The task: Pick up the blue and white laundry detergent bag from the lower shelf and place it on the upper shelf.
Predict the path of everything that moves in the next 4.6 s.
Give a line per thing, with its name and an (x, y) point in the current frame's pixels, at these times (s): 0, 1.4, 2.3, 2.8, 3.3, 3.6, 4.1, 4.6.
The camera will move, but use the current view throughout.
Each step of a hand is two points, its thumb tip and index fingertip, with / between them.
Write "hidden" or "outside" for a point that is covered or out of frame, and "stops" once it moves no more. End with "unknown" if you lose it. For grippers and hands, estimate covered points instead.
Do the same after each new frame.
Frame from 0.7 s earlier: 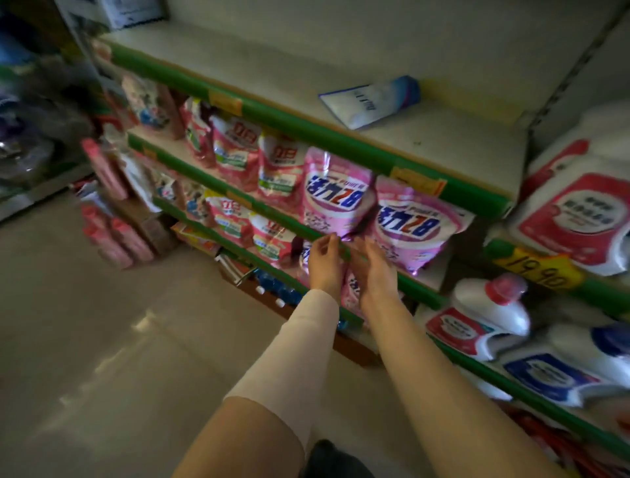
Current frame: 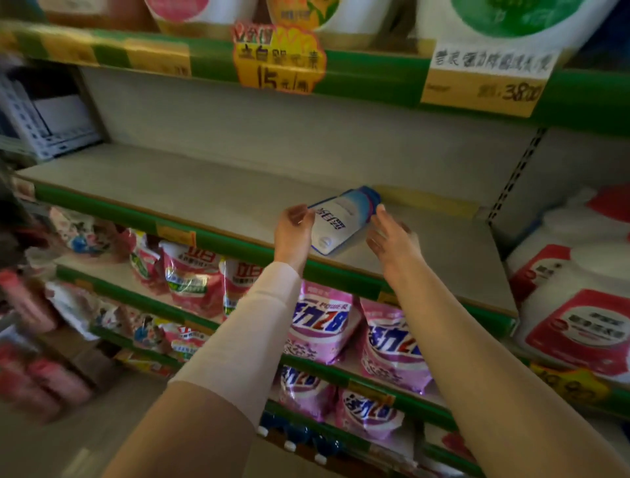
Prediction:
blue and white detergent pouch: (342, 219) (337, 192) (345, 175) (324, 173) (237, 216) (199, 255) (122, 431) outside
left hand: (311, 210)/(306, 206) (312, 171)/(311, 170) (342, 177)/(339, 172) (316, 170)/(310, 167) (227, 220)/(221, 218) (189, 266)/(178, 263) (113, 449)/(97, 449) outside
right hand: (371, 207)/(372, 215) (337, 177)/(341, 167) (354, 147)/(357, 161) (329, 168)/(331, 172) (240, 214)/(248, 215) (203, 255)/(209, 254) (132, 423)/(138, 406) outside

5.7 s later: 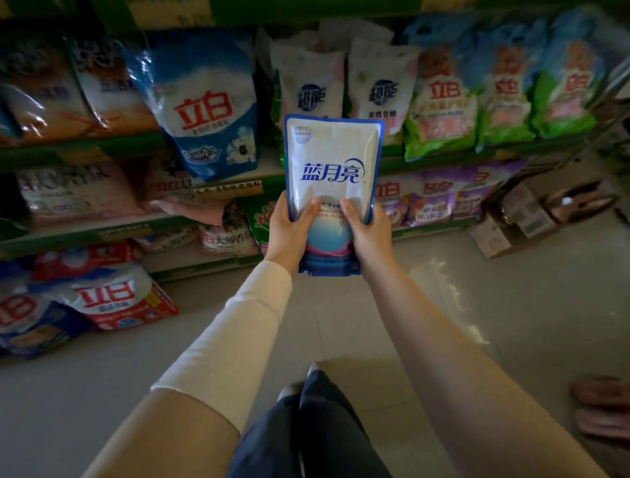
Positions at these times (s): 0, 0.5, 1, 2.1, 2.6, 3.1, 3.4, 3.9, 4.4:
blue and white detergent pouch: (332, 195) (270, 113) outside outside outside outside outside stops
left hand: (318, 200)/(310, 190) (253, 116)/(242, 103) outside outside outside outside outside outside outside
right hand: (341, 200)/(348, 195) (281, 118)/(290, 112) outside outside outside outside outside outside outside

